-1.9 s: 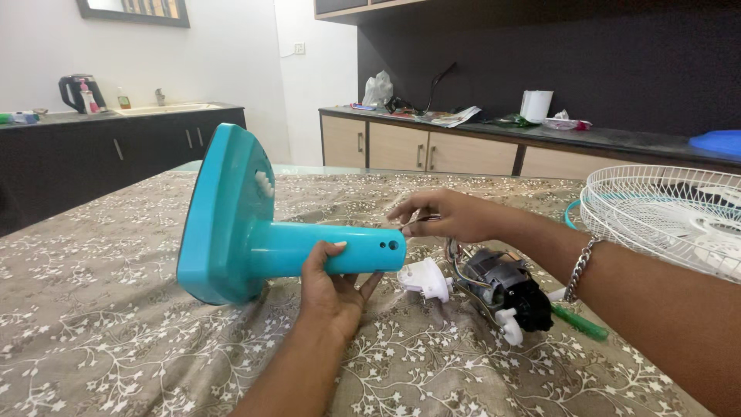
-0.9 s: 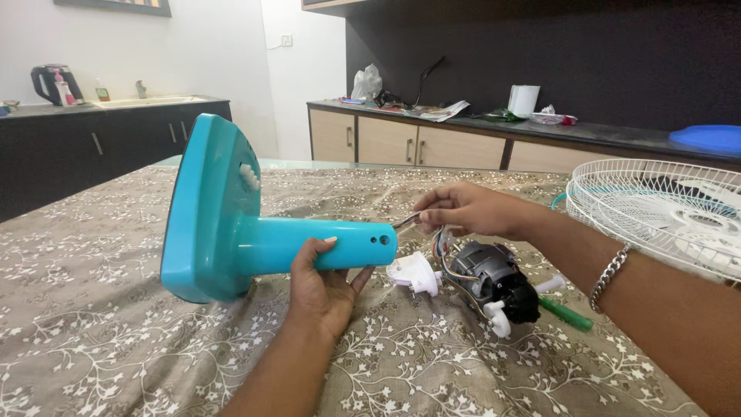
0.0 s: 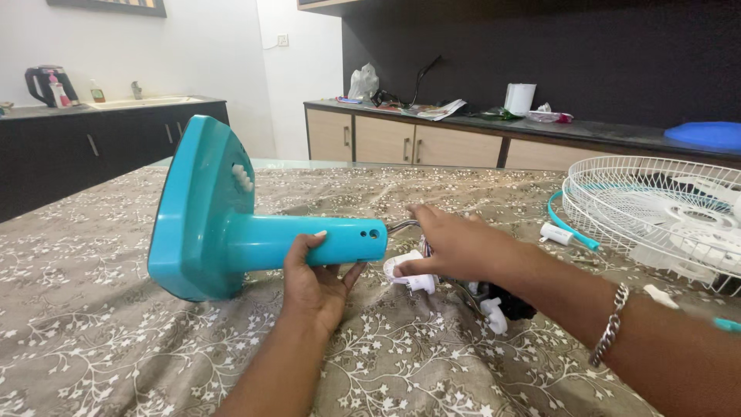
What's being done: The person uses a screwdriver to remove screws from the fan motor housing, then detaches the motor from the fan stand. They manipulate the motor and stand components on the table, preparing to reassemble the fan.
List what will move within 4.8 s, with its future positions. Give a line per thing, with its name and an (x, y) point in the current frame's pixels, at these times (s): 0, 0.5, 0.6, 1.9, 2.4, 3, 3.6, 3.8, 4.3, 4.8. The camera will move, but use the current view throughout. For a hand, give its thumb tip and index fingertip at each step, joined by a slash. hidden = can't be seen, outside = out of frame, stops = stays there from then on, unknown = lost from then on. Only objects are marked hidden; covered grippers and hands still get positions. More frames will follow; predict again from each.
teal fan stand: (236, 232) (239, 236) (237, 237) (248, 235) (249, 239) (242, 234) (246, 228) (245, 229) (264, 230) (254, 236)
fan motor with white bracket and wires: (486, 291) (486, 291) (486, 291) (486, 291) (486, 291) (504, 293) (502, 288) (501, 286) (503, 281) (506, 274)
left hand: (320, 236)/(323, 233) (321, 239)/(326, 235) (320, 238)/(325, 236) (331, 244)/(332, 242) (335, 248)/(336, 249) (323, 238)/(331, 239) (324, 231)/(332, 231) (325, 230)/(333, 230) (348, 236)/(349, 238) (348, 226)/(355, 224)
right hand: (404, 272)/(413, 214) (402, 264)/(411, 227) (405, 256)/(405, 235) (391, 236)/(399, 235) (430, 209)/(449, 208) (468, 255)/(472, 243) (469, 252)/(467, 235) (467, 252)/(467, 234) (471, 245)/(481, 242) (470, 247)/(488, 232)

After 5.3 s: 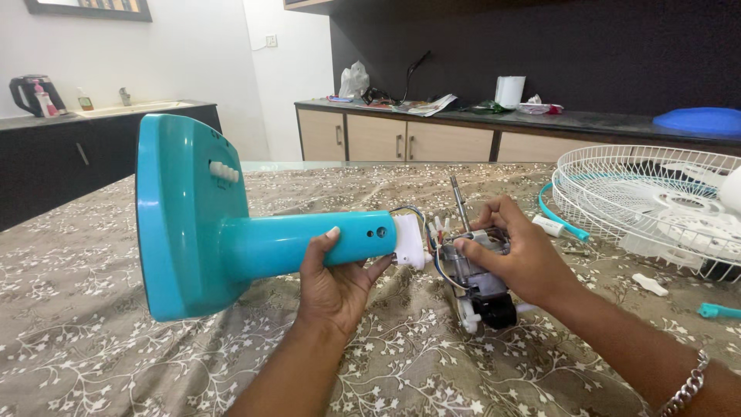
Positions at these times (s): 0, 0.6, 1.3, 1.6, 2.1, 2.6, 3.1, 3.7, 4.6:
teal fan stand: (228, 237) (232, 225) (256, 212) (243, 227) (258, 221) stops
left hand: (335, 232)/(347, 220) (332, 227)/(338, 223) (321, 226)/(324, 229) (337, 238)/(328, 251) (330, 243)/(326, 237) (407, 237)/(408, 240) (407, 244)/(398, 230) (413, 256)/(402, 228) (418, 280)/(411, 226)
right hand: (462, 248)/(484, 226) (458, 241)/(477, 221) (447, 227)/(456, 236) (440, 223)/(454, 226) (446, 253)/(458, 232) (458, 240)/(453, 233) (447, 239)/(453, 240) (451, 234)/(448, 233) (462, 265)/(462, 228)

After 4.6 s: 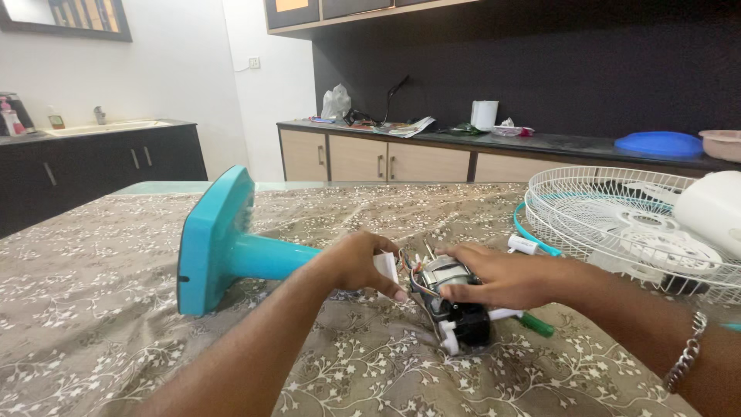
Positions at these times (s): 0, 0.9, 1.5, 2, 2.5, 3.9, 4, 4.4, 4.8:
teal fan stand: (239, 249) (239, 249) (239, 249) (239, 249) (239, 249) (213, 250) (218, 251) (230, 247) (222, 244)
fan motor with white bracket and wires: (449, 295) (458, 294) (459, 299) (461, 300) (460, 298) (441, 265) (441, 268) stops
left hand: (402, 302)/(395, 248) (404, 298)/(410, 258) (423, 296)/(396, 269) (414, 289)/(414, 291) (418, 291)/(404, 282) (292, 243)/(284, 246) (301, 241)/(295, 244) (319, 241)/(337, 240) (311, 240)/(354, 226)
right hand: (445, 287)/(445, 249) (451, 251)/(447, 253) (446, 256)/(444, 260) (445, 257)/(442, 257) (437, 281)/(448, 257) (424, 281)/(442, 237) (423, 286)/(439, 239) (418, 282)/(437, 243) (417, 260)/(440, 242)

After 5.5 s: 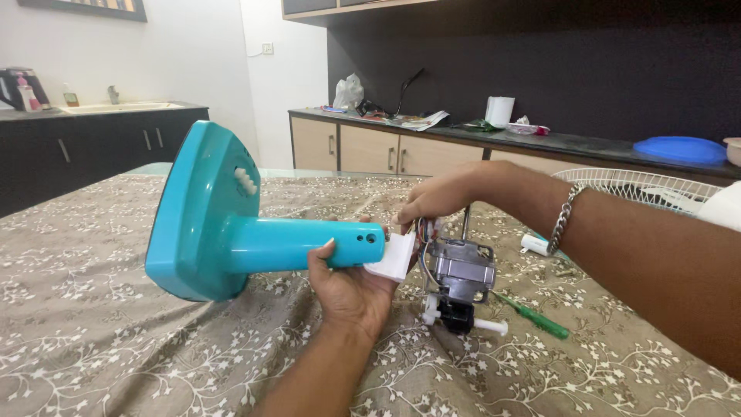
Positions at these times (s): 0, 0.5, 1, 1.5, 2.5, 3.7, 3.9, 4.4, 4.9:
teal fan stand: (234, 234) (236, 233) (233, 235) (236, 235) (251, 241) (235, 240) (250, 228) (252, 238) (256, 241)
left hand: (328, 241)/(352, 218) (331, 241)/(356, 222) (334, 242)/(356, 217) (356, 243)/(352, 218) (371, 260)/(367, 230) (372, 251)/(376, 238) (379, 254)/(383, 241) (386, 252)/(391, 244) (382, 258)/(388, 252)
right hand: (397, 222)/(403, 232) (392, 223)/(397, 231) (383, 212)/(375, 207) (412, 161)/(429, 164) (450, 252)/(470, 220) (451, 256)/(479, 229) (451, 257)/(478, 229) (458, 243)/(481, 226) (515, 219)/(493, 222)

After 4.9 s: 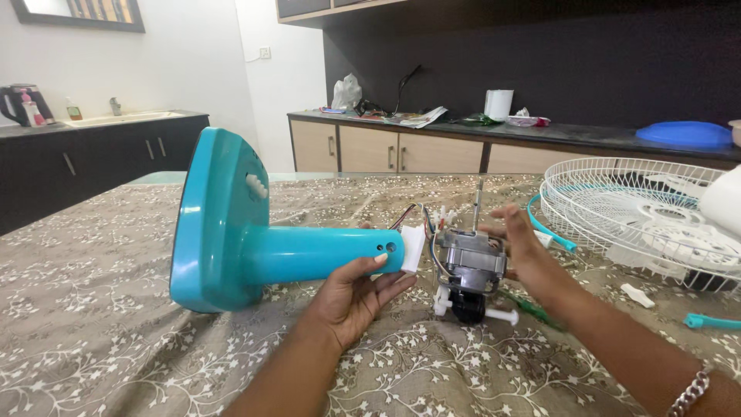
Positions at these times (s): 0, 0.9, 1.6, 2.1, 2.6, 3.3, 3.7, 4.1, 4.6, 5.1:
fan motor with white bracket and wires: (470, 264) (475, 268) (471, 299) (484, 271) (480, 280) (480, 275) (471, 300) (481, 271) (471, 303) (484, 270)
white wing screw: (638, 295) hidden (393, 232) (388, 252) stops
right hand: (515, 213)/(493, 216) (609, 262)/(604, 241) (399, 234)/(393, 210) (382, 266)/(375, 237) (384, 261)/(399, 218) (398, 269)/(396, 250) (389, 264)/(383, 244) (377, 268)/(379, 234) (399, 264)/(378, 232) (381, 268)/(376, 230)

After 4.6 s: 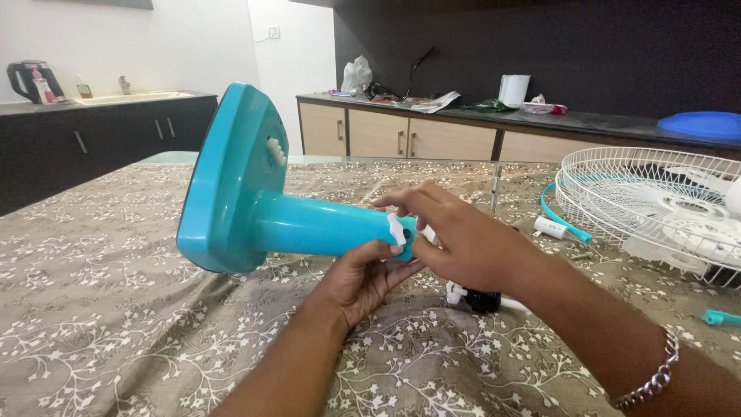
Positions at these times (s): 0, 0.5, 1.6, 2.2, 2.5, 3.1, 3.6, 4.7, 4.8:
fan motor with white bracket and wires: (482, 284) (497, 251) (495, 254) (486, 282) (483, 286) (484, 284) (484, 284) (491, 253) (490, 251)
right hand: (411, 241)/(390, 209) (392, 245)/(388, 208) (396, 238)/(392, 212) (399, 228)/(402, 225) (400, 259)/(389, 245) (395, 241)/(395, 213) (389, 238)/(420, 240) (535, 175)/(546, 178) (567, 206)/(568, 196)

